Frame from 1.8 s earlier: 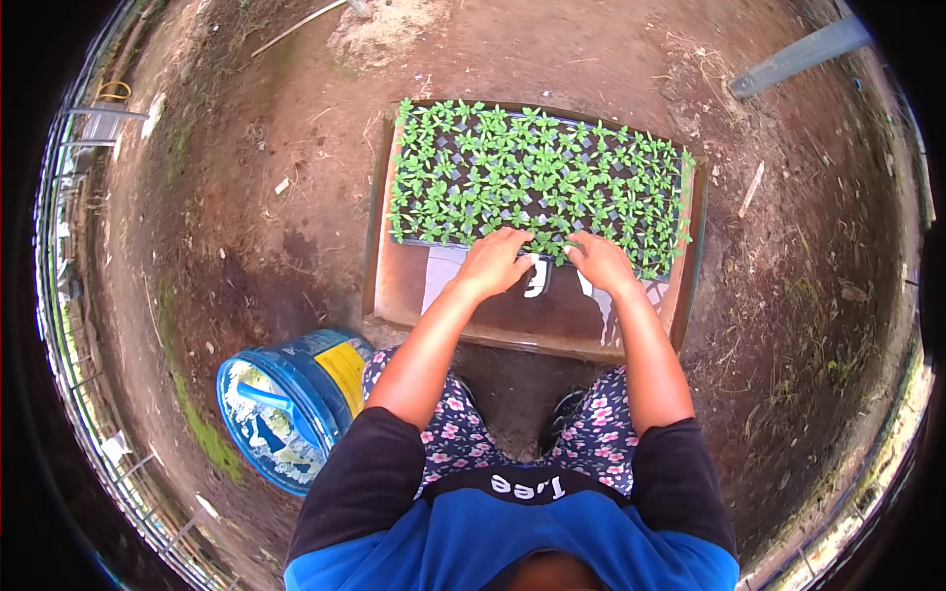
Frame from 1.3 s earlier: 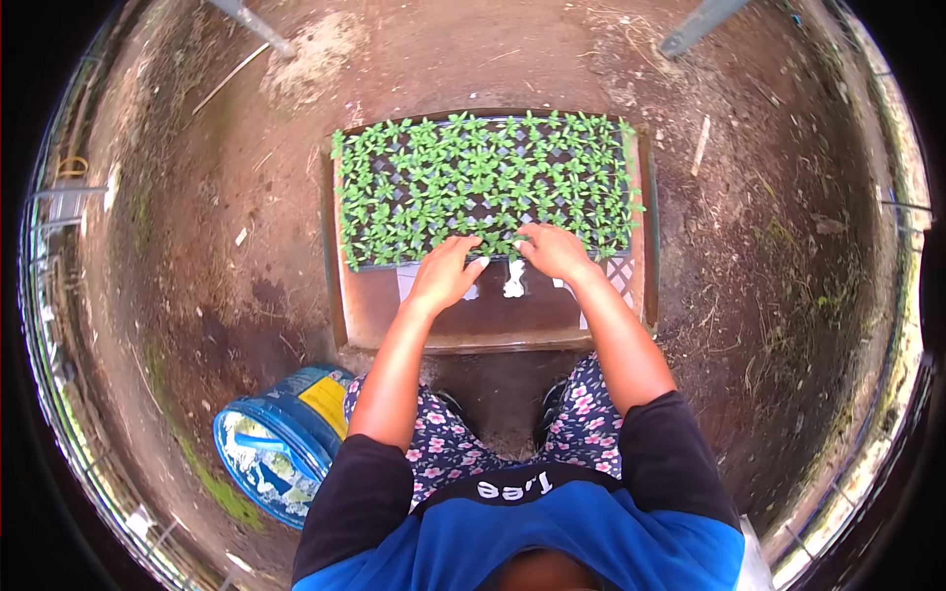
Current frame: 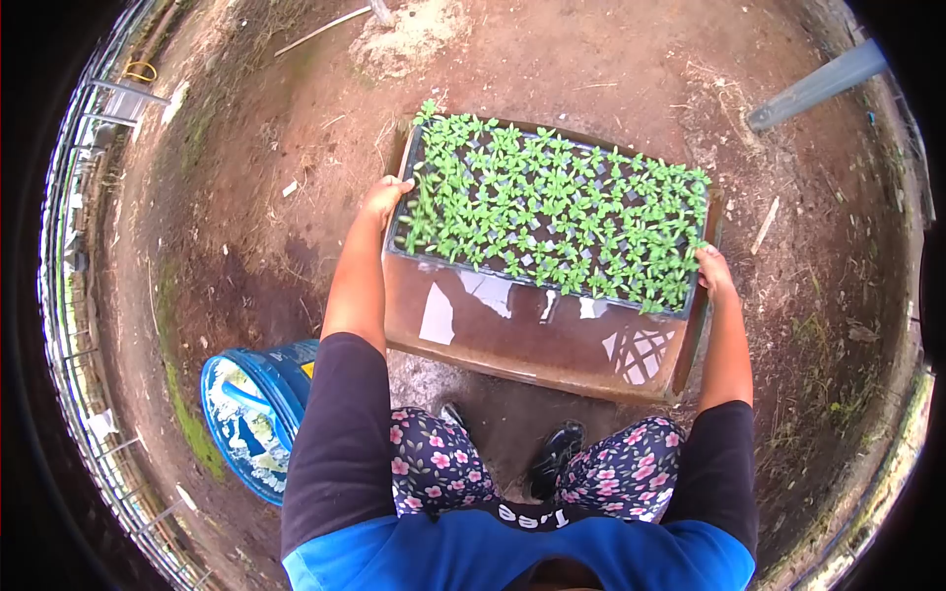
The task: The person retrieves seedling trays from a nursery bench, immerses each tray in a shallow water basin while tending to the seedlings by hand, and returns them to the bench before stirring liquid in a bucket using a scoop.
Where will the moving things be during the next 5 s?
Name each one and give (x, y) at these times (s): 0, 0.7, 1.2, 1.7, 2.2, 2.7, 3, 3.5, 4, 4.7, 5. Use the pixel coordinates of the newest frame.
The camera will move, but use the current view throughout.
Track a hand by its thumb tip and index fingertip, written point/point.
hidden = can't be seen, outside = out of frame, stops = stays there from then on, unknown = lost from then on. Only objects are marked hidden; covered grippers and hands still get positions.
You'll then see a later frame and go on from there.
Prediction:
black seedling tray: (550, 211) (692, 115) outside outside outside outside outside outside outside outside outside

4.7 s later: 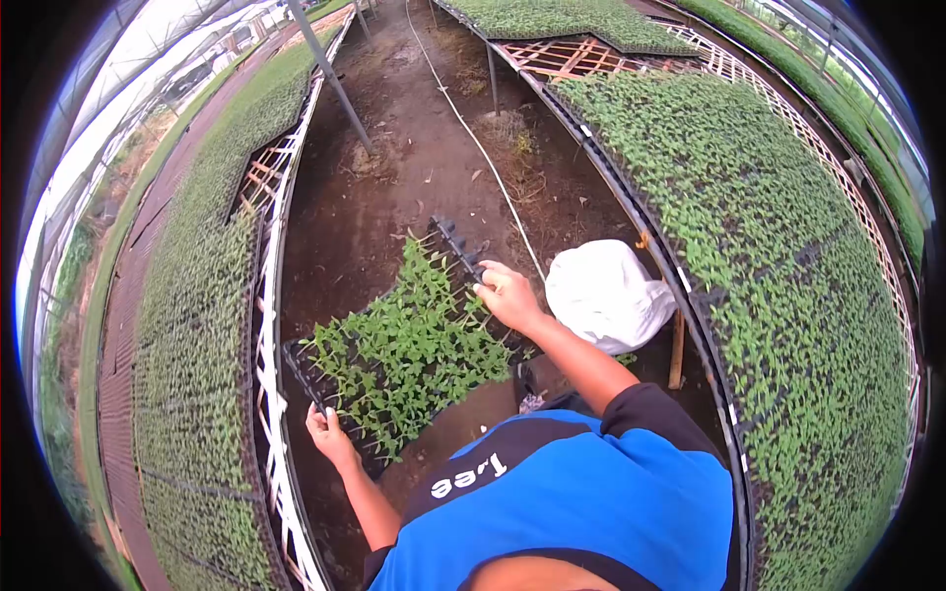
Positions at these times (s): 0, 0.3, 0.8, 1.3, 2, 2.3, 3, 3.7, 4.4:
black seedling tray: (402, 355) (372, 250) (435, 80) (550, 25) (567, 73) (568, 43) (568, 62) (567, 36) (659, 43)
left hand: (329, 411)/(320, 408) (302, 280)/(290, 277) (381, 73)/(376, 75) (507, 29)/(501, 30) (490, 55)/(491, 63) (512, 29)/(512, 33) (550, 51)/(548, 50) (560, 31)/(554, 29) (657, 31)/(652, 31)
right hand: (478, 288)/(494, 291) (427, 160)/(433, 162) (480, 33)/(486, 36) outside (635, 50)/(638, 53) (614, 32)/(618, 35) (582, 78)/(586, 84) (584, 42)/(583, 44) (683, 47)/(685, 50)

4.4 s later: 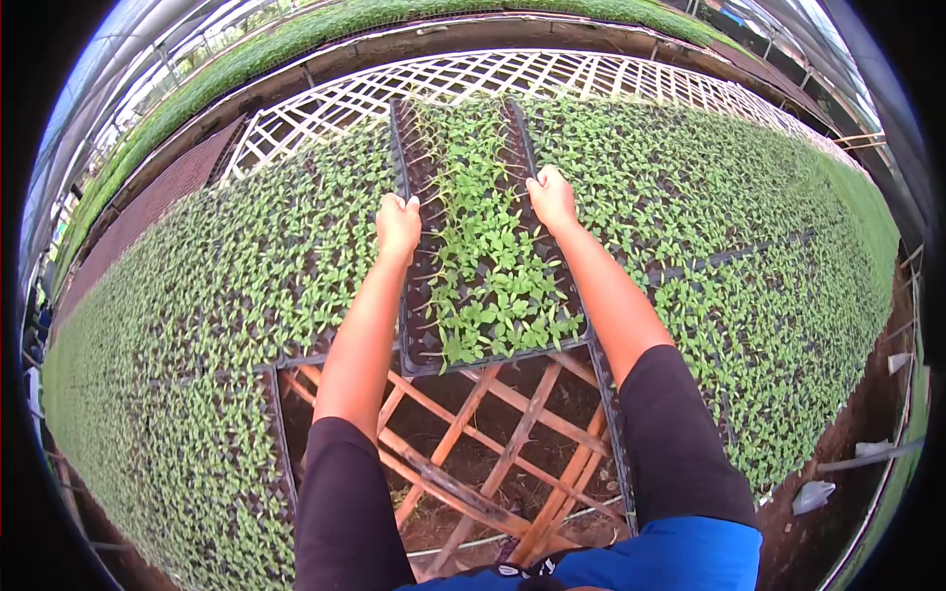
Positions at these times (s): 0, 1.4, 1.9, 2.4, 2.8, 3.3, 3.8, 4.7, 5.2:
black seedling tray: (476, 229) (486, 201) (486, 201) (486, 201) (486, 201) (486, 201) (486, 201) hidden hidden
black seedling tray: (333, 236) (331, 253) (335, 254) (342, 390) (388, 579) outside outside hidden (838, 546)
left hand: (414, 200)/(402, 212) (343, 357)/(347, 353) (341, 350)/(342, 353) (357, 489)/(361, 499) outside unknown
right hand: (528, 181)/(542, 184) (623, 408)/(619, 390) (712, 506)/(712, 486) (713, 562)/(714, 542) outside outside outside outside (803, 584)/(800, 589)

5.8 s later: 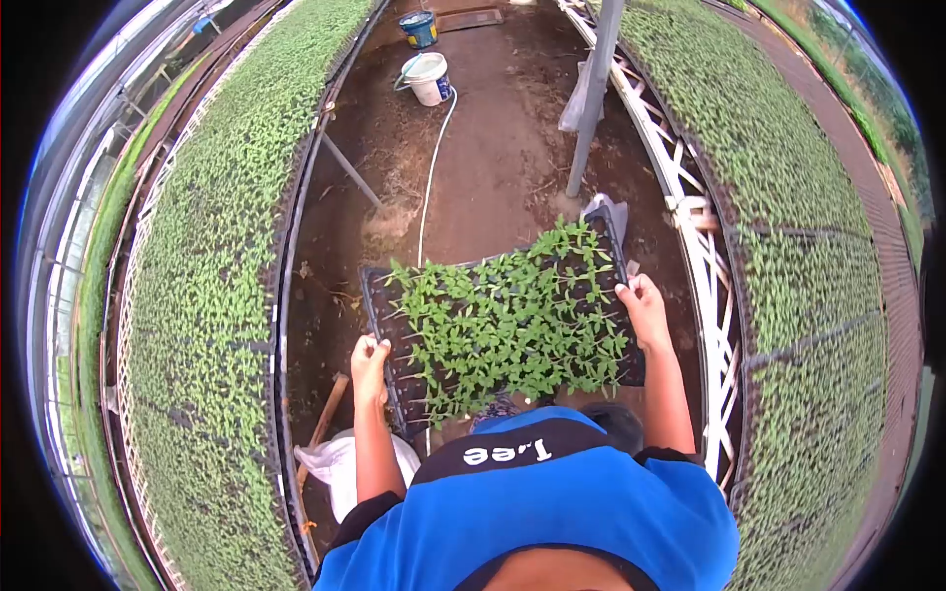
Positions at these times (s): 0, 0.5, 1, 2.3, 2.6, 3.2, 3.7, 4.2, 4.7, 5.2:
black seedling tray: (506, 328) (438, 109) (456, 17) outside outside outside outside (464, 8) (466, 14) (464, 4)
left hand: (387, 343)/(379, 351) (368, 149)/(360, 155) (406, 33)/(401, 37) outside outside outside outside (440, 13)/(438, 13) (435, 19)/(434, 21) (461, 5)/(460, 7)
right hand: (619, 289)/(629, 297) (506, 82)/(515, 84) (505, 8)/(510, 8) outside outside outside outside (490, 4)/(492, 4) (495, 10)/(497, 10) (472, 4)/(473, 5)

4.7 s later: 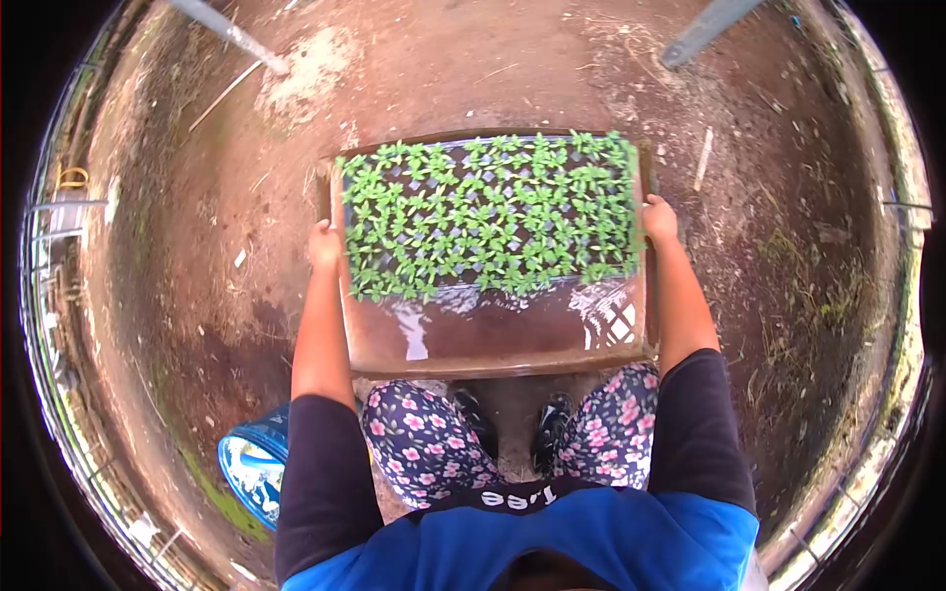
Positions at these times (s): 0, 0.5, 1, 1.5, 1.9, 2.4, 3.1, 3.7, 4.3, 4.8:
black seedling tray: (491, 214) (491, 215) (477, 219) (477, 217) (499, 216) (504, 216) (509, 216) (493, 213) (492, 214) (694, 125)
left hand: (332, 225)/(328, 223) (476, 256)/(467, 243) (476, 264)/(467, 248) (477, 269)/(467, 253) (480, 269)/(471, 249) (479, 270)/(470, 251) (481, 266)/(472, 248) (331, 235)/(340, 243) (359, 220)/(345, 231) (175, 105)/(192, 100)
right hand: (644, 204)/(648, 196) (551, 257)/(551, 242) (540, 266)/(541, 251) (538, 269)/(539, 253) (541, 271)/(542, 258) (541, 272)/(541, 258) (559, 258)/(560, 243) (632, 212)/(628, 213) (625, 198)/(630, 203) (874, 189)/(878, 209)

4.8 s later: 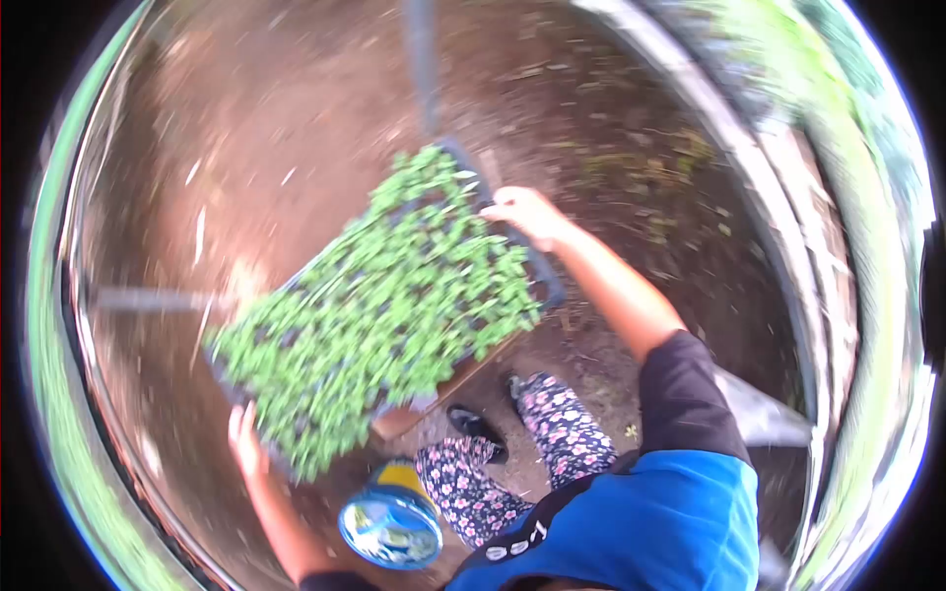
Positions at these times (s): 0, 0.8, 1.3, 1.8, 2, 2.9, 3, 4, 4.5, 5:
black seedling tray: (381, 313) (594, 494) outside outside outside outside outside outside outside outside
left hand: (249, 411)/(244, 404) (385, 474)/(354, 472) (733, 562)/(726, 564) (775, 585)/(779, 580) (779, 578)/(783, 574) outside outside outside outside outside
right hand: (484, 215)/(499, 216) (707, 470)/(711, 473) outside outside outside outside outside outside outside outside

